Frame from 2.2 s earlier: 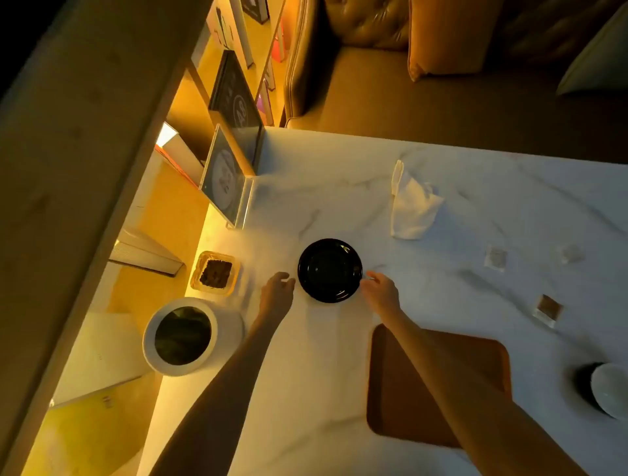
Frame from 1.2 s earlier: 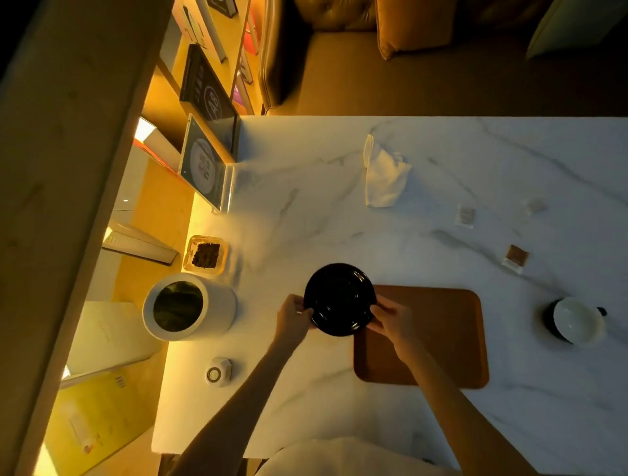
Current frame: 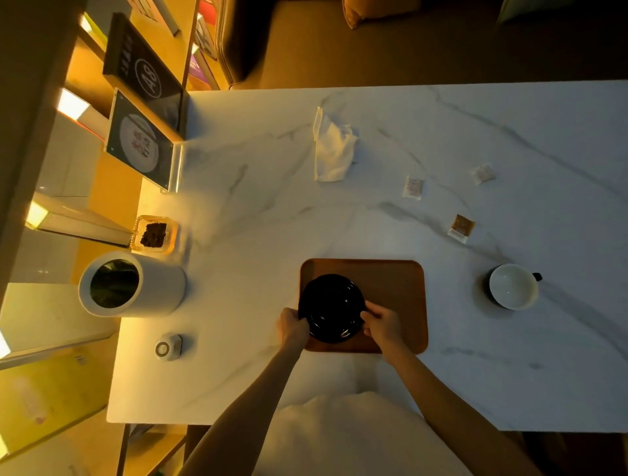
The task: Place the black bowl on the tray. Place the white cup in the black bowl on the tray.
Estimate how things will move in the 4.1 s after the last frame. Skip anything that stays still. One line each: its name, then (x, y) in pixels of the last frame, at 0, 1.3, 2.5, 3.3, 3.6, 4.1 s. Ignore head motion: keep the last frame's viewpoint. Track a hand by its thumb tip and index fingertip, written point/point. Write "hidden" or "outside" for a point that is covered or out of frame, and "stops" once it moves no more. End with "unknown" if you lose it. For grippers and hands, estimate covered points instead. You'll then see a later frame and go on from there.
left hand: (303, 325)/(301, 317) (307, 317)/(303, 309) (317, 325)/(294, 301) (375, 319)/(360, 279) (423, 307)/(404, 271) (510, 286)/(488, 266)
right hand: (364, 314)/(365, 302) (365, 312)/(367, 301) (367, 312)/(369, 304) (422, 348)/(451, 320) (497, 334)/(523, 312) (535, 302)/(542, 300)

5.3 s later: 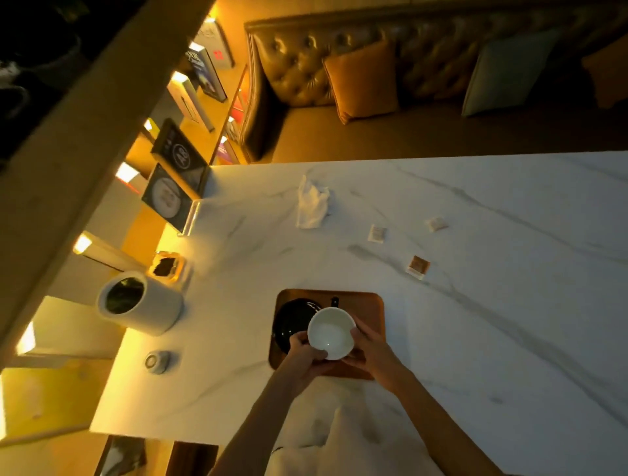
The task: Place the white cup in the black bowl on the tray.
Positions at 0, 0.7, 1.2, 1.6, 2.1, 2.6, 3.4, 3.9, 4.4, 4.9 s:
white cup with black exterior: (332, 333) (300, 349) (299, 329) stops
left hand: (329, 356)/(313, 331) (292, 364)/(289, 341) (292, 341)/(287, 322) (292, 336)/(287, 318) (290, 341)/(287, 321) stops
right hand: (351, 329)/(346, 315) (311, 353)/(310, 332) (309, 329)/(312, 314) (307, 324)/(310, 310) (309, 330)/(312, 314) stops

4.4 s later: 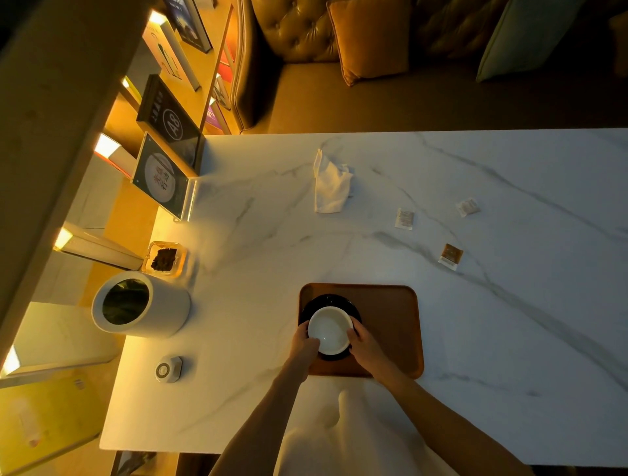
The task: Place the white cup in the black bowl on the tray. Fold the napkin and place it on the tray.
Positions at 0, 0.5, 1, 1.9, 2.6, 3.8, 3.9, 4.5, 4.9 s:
white cloth napkin: (332, 184) (332, 184) (332, 184) (332, 184) (332, 184) (315, 225) (311, 237) (361, 237) (387, 211)
left hand: (321, 344)/(313, 323) (322, 344)/(315, 323) (323, 343)/(304, 320) (310, 327)/(300, 310) (306, 206)/(304, 211) (315, 181)/(326, 180) (318, 170)/(330, 163) (318, 247)/(316, 245) (307, 152)/(313, 152)
right hand: (346, 327)/(343, 315) (347, 327)/(343, 315) (349, 327)/(349, 316) (377, 329)/(384, 308) (336, 199)/(337, 206) (322, 187)/(323, 167) (318, 177)/(314, 168) (421, 163)/(413, 179) (513, 138)/(490, 125)

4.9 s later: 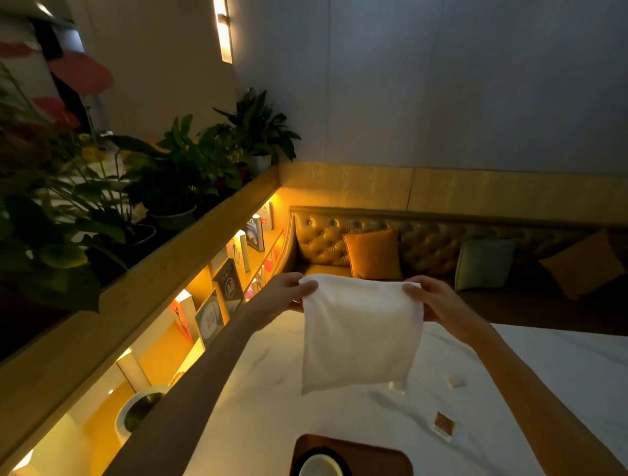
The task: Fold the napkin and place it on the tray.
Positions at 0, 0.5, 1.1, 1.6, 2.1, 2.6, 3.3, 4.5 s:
white cloth napkin: (360, 332) (354, 309) (344, 330) (336, 318) (343, 310) (350, 296) (363, 277) (360, 320)
left hand: (317, 282)/(319, 287) (353, 264)/(361, 267) (345, 267)/(357, 271) (341, 258)/(346, 254) (344, 257)/(348, 253) (346, 307)/(345, 301) (308, 296)/(314, 293) (355, 280)/(357, 286)
right hand: (404, 287)/(399, 285) (360, 271)/(355, 261) (351, 273)/(359, 265) (370, 277)/(367, 275) (368, 264)/(363, 247) (353, 236)/(349, 228) (393, 215)/(393, 210) (362, 281)/(361, 275)

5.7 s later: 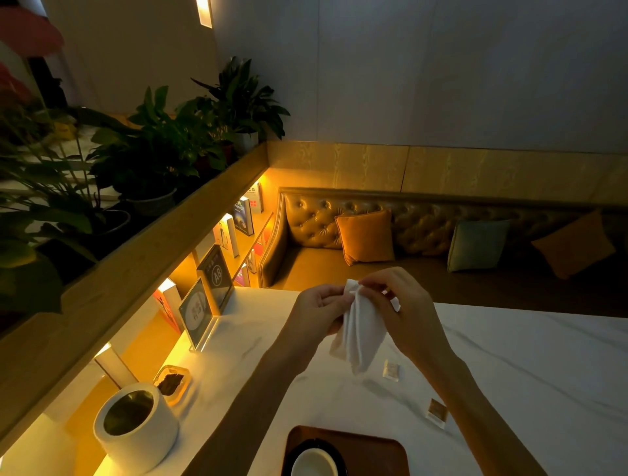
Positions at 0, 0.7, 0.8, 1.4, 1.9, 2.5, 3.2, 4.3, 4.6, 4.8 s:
white cloth napkin: (359, 329) (354, 335) (356, 332) (360, 334) (360, 333) (375, 346) (374, 350) (388, 358) (393, 372) (395, 395)
left hand: (354, 290)/(355, 286) (351, 290)/(356, 291) (352, 291)/(357, 291) (360, 309)/(355, 291) (335, 312)/(334, 301) (351, 330)/(349, 325) (347, 348)/(345, 328) (353, 367)/(365, 344) (369, 374)/(365, 361) (376, 389)/(372, 357)
right hand: (362, 284)/(365, 283) (356, 307)/(363, 293) (359, 303)/(368, 291) (358, 293)/(363, 284) (397, 306)/(379, 307) (399, 330)/(385, 334) (405, 357)/(391, 342) (430, 376)/(414, 349) (422, 377)/(417, 369) (424, 390)/(418, 373)

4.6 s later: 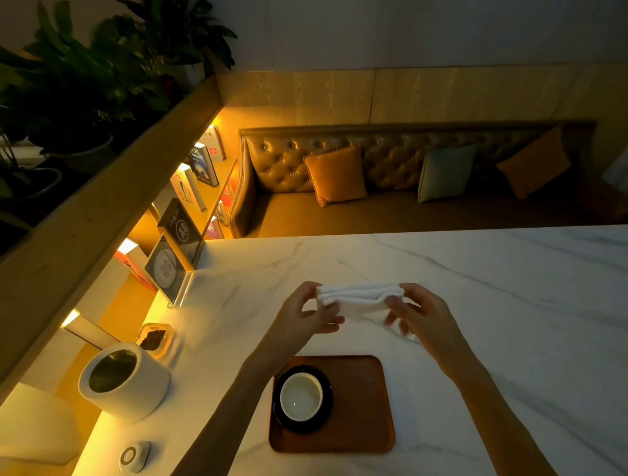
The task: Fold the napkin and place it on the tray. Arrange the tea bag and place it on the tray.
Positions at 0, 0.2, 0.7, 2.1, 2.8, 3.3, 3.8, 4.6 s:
white cloth napkin: (360, 298) (364, 317) (369, 335) (371, 405) (367, 413) (365, 412) (367, 412) (363, 420)
left hand: (337, 303)/(333, 292) (345, 315)/(340, 287) (342, 325)/(345, 344) (348, 433)/(358, 400) (341, 433)/(353, 398) (343, 427)/(348, 394) (341, 431)/(350, 394) (332, 362)/(318, 328)
right hand: (387, 299)/(383, 292) (390, 310)/(385, 296) (391, 325)/(388, 337) (382, 435)/(380, 406) (386, 445)/(381, 415) (387, 441)/(381, 411) (383, 429)/(379, 400) (410, 372)/(416, 347)

